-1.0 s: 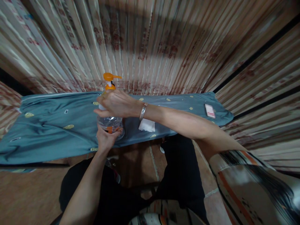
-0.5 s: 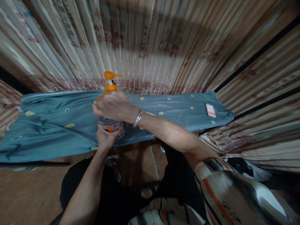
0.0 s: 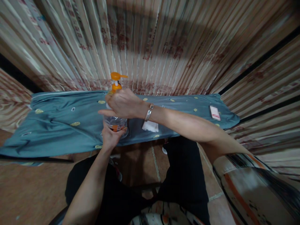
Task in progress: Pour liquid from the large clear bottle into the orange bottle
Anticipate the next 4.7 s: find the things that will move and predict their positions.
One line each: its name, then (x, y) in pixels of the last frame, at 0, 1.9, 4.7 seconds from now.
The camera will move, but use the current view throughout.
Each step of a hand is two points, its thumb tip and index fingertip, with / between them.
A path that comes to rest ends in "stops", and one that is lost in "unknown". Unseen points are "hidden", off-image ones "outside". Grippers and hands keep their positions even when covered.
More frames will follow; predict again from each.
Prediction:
right hand: (95, 108)/(112, 103) (113, 109)/(110, 108) (131, 110)/(134, 97)

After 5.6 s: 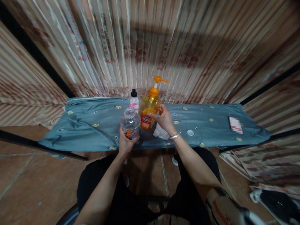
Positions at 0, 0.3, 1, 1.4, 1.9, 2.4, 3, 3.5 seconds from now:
orange soap bottle: (149, 112) (160, 119) (169, 137) (163, 136) (160, 121) (161, 118) (158, 120) (159, 120)
orange pump dispenser with tube: (155, 90) (172, 99) (191, 122) (172, 118) (176, 103) (174, 96) (175, 98) (180, 95)
left hand: (139, 136)/(126, 125) (139, 138)/(123, 125) (161, 155)/(149, 129) (166, 150)/(158, 134) (162, 134)/(153, 121) (166, 128)/(156, 116) (164, 130)/(154, 120) (164, 130)/(155, 120)
right hand: (146, 113)/(155, 107) (159, 121)/(167, 116) (168, 145)/(175, 134) (167, 144)/(171, 124) (162, 109)/(164, 107) (160, 105)/(163, 101) (157, 109)/(159, 108) (162, 110)/(161, 104)

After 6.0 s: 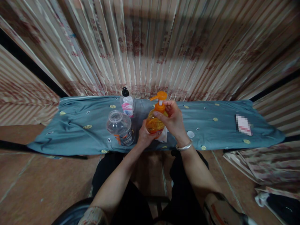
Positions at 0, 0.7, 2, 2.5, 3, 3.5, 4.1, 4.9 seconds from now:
orange pump dispenser with tube: (160, 106) (161, 106) (164, 105) (165, 106) (165, 106) (166, 107) (174, 98) hidden
right hand: (153, 112)/(160, 105) (158, 112)/(156, 106) (156, 112)/(162, 105) (155, 113)/(165, 106) (155, 112)/(160, 102) (154, 112)/(160, 103) (166, 103)/(165, 101) unknown

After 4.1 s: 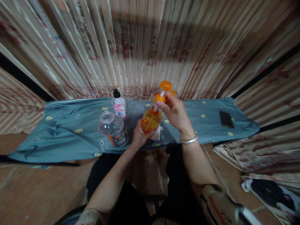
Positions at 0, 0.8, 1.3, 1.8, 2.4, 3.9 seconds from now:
orange soap bottle: (151, 121) (150, 120) (149, 121) (149, 122) (143, 119) (140, 122)
orange pump dispenser with tube: (160, 97) outside (183, 94) (175, 115) stops
left hand: (154, 131)/(146, 121) (154, 131)/(145, 120) (153, 131)/(144, 121) (155, 131)/(144, 122) (151, 131)/(141, 121) (148, 133)/(137, 123)
right hand: (155, 102)/(154, 101) outside/(284, 27) (179, 98)/(180, 91) (175, 116)/(171, 117) (158, 124)/(158, 120) (158, 128)/(158, 123)

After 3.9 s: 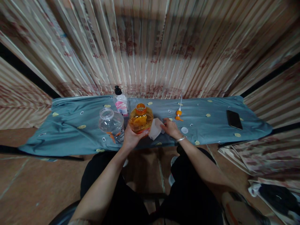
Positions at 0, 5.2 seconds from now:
large clear bottle: (112, 125) (138, 135)
orange soap bottle: (141, 119) (160, 118)
left hand: (148, 131)/(138, 121) (125, 143)/(133, 142)
right hand: (160, 126)/(160, 122) (132, 155)/(133, 138)

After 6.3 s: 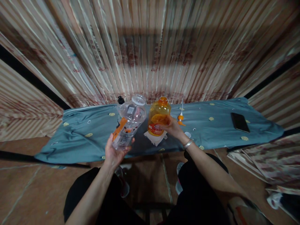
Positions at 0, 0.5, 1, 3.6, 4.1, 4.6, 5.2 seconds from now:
large clear bottle: (127, 124) (133, 127) (133, 129) hidden hidden hidden (127, 131)

